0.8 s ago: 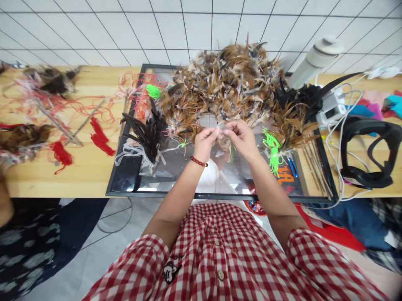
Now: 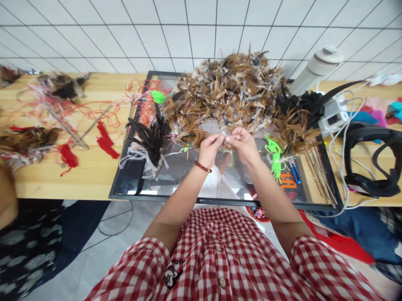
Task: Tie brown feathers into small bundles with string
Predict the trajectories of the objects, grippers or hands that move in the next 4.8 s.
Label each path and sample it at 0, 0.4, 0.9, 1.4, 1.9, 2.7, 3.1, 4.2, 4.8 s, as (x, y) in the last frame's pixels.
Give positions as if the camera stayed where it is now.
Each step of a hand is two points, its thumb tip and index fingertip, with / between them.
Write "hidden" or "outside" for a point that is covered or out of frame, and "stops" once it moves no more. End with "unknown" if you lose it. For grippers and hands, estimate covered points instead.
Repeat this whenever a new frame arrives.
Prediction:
left hand: (226, 135)/(223, 137) (226, 135)/(224, 137) (232, 141)/(228, 150) (231, 139)/(227, 149) (216, 128)/(216, 135) (219, 130)/(218, 135) (228, 135)/(225, 143) (231, 138)/(228, 145) (226, 132)/(224, 141)
right hand: (225, 138)/(233, 133) (223, 141)/(232, 135) (228, 140)/(226, 139) (228, 134)/(229, 138) (233, 138)/(230, 139) (224, 143)/(222, 144) (223, 137)/(224, 138) (231, 136)/(229, 133) (227, 125)/(228, 127)

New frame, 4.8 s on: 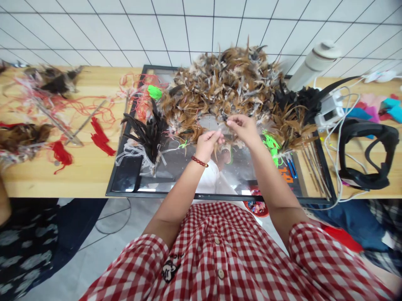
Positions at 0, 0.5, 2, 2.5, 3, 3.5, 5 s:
small bundle of brown feathers: (218, 145) (212, 140) (219, 140) (221, 142) (209, 140) (216, 140) (219, 140)
left hand: (224, 128)/(223, 137) (213, 122)/(214, 130) (224, 129)/(222, 138) (227, 131)/(224, 141) (210, 120)/(211, 131) (218, 125)/(218, 129) (224, 127)/(221, 137)
right hand: (226, 121)/(226, 123) (231, 125)/(226, 123) (220, 127)/(222, 130) (222, 128)/(223, 134) (226, 134)/(225, 136) (216, 131)/(224, 128) (220, 129)/(224, 133)

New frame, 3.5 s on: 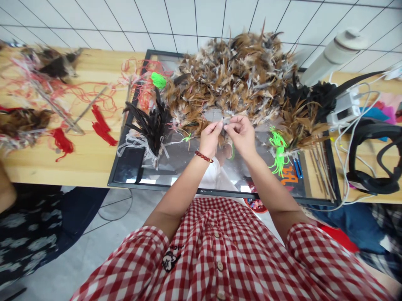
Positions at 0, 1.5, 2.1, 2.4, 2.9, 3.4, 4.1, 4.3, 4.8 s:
small bundle of brown feathers: (221, 135) (225, 136) (227, 139) (220, 136) (216, 132) (221, 133) (212, 133) (213, 131) (219, 133)
single brown feather: hidden hidden hidden hidden hidden hidden (232, 129) (231, 127) (228, 121)
left hand: (224, 120)/(224, 124) (230, 122)/(227, 132) (235, 125)/(231, 134) (224, 120)/(224, 130) (216, 115)/(218, 124) (223, 117)/(223, 124) (211, 113)/(211, 122) (212, 113)/(213, 123) (221, 119)/(219, 125)
right hand: (222, 126)/(230, 122) (227, 123)/(230, 128) (228, 124)/(230, 130) (229, 116)/(230, 117) (226, 116)/(229, 118) (220, 124)/(228, 123) (235, 127)/(229, 122) (235, 124)/(232, 124) (219, 130)/(225, 134)

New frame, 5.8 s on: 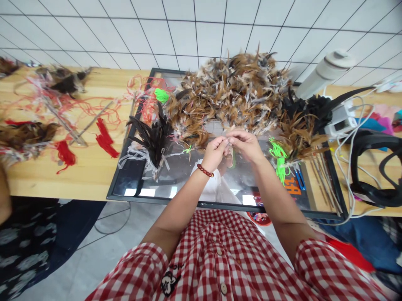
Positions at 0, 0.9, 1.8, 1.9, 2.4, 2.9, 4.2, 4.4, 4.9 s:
small bundle of brown feathers: (227, 149) (220, 146) (225, 144) (222, 142) (224, 144) stops
left hand: (232, 138)/(230, 146) (222, 131)/(221, 141) (226, 135)/(228, 140) (222, 134)/(225, 138) (226, 132)/(225, 140) (229, 133)/(226, 147) (228, 132)/(226, 143) stops
right hand: (228, 141)/(228, 137) (230, 136)/(231, 139) (236, 128)/(230, 135) (233, 130)/(231, 136) (225, 136)/(233, 136) (226, 138)/(225, 132) (228, 138)/(220, 129) (226, 139)/(218, 132) (228, 138)/(222, 128)

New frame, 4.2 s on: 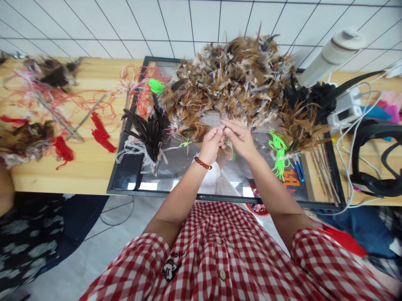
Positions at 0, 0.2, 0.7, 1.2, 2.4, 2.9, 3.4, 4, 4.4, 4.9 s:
small bundle of brown feathers: (224, 136) (223, 137) (224, 138) (228, 147) (218, 136) (225, 144) (224, 142) (227, 144) (212, 137) (214, 136)
left hand: (225, 123)/(224, 135) (225, 124)/(224, 134) (228, 125)/(225, 135) (234, 130)/(232, 141) (219, 121)/(218, 131) (233, 131)/(229, 140) (233, 128)/(228, 141) (235, 134)/(233, 142) (213, 118)/(214, 131) (212, 120)/(214, 128)
right hand: (225, 130)/(217, 121) (224, 132)/(216, 124) (226, 130)/(219, 120) (228, 129)/(230, 135) (227, 133)/(224, 129) (230, 130)/(230, 132) (228, 133)/(229, 133) (230, 134)/(229, 136) (226, 130)/(226, 128) (220, 126)/(221, 132)

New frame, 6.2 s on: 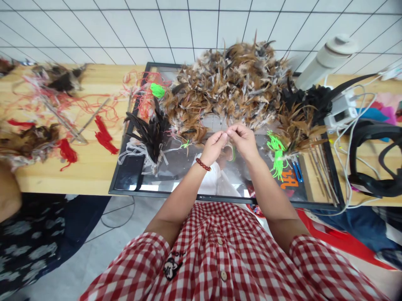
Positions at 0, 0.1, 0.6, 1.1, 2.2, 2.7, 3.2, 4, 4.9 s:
small bundle of brown feathers: (225, 142) (225, 141) (215, 139) (224, 140) (227, 142) (228, 144) (216, 138) (222, 143) (223, 141)
left hand: (231, 133)/(225, 145) (231, 133)/(226, 143) (218, 124)/(217, 134) (226, 131)/(225, 140) (229, 131)/(227, 140) (233, 135)/(231, 142) (220, 123)/(218, 134) (224, 127)/(223, 137) (225, 129)/(223, 139)
right hand: (225, 130)/(225, 135) (227, 128)/(227, 133) (239, 147)/(238, 148) (231, 137)/(228, 126) (228, 134)/(231, 138) (228, 133)/(224, 134) (234, 152)/(230, 153) (217, 136)/(224, 140) (227, 136)/(220, 125)

